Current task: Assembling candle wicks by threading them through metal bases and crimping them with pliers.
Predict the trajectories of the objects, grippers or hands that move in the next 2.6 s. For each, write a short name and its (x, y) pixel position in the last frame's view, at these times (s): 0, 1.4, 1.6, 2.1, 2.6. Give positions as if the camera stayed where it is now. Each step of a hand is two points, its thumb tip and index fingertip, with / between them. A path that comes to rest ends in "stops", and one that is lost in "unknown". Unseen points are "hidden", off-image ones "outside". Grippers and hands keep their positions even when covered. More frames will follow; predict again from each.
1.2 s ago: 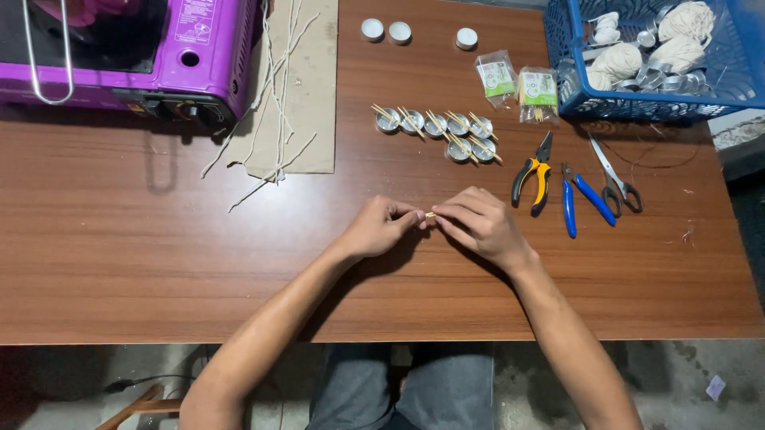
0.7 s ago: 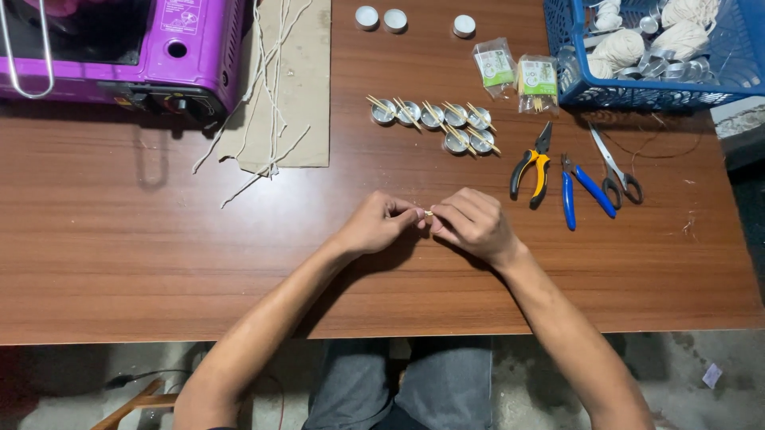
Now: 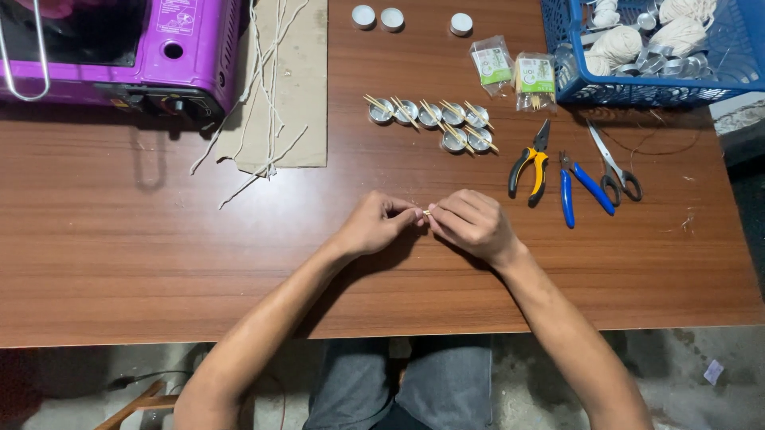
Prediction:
yellow and black pliers: (534, 156) (565, 152) (544, 157) (476, 200) (470, 203)
wooden toothpick pair with wick: (426, 213) (425, 209) (425, 209) (411, 198) (414, 203)
left hand: (418, 211)/(428, 217) (411, 208)/(419, 217) (412, 208)/(419, 216) (399, 199)/(405, 200) (405, 202)/(407, 215)
right hand: (428, 214)/(434, 215) (564, 186)/(553, 186) (546, 181)/(526, 171) (467, 217)/(487, 210) (462, 220)/(475, 205)

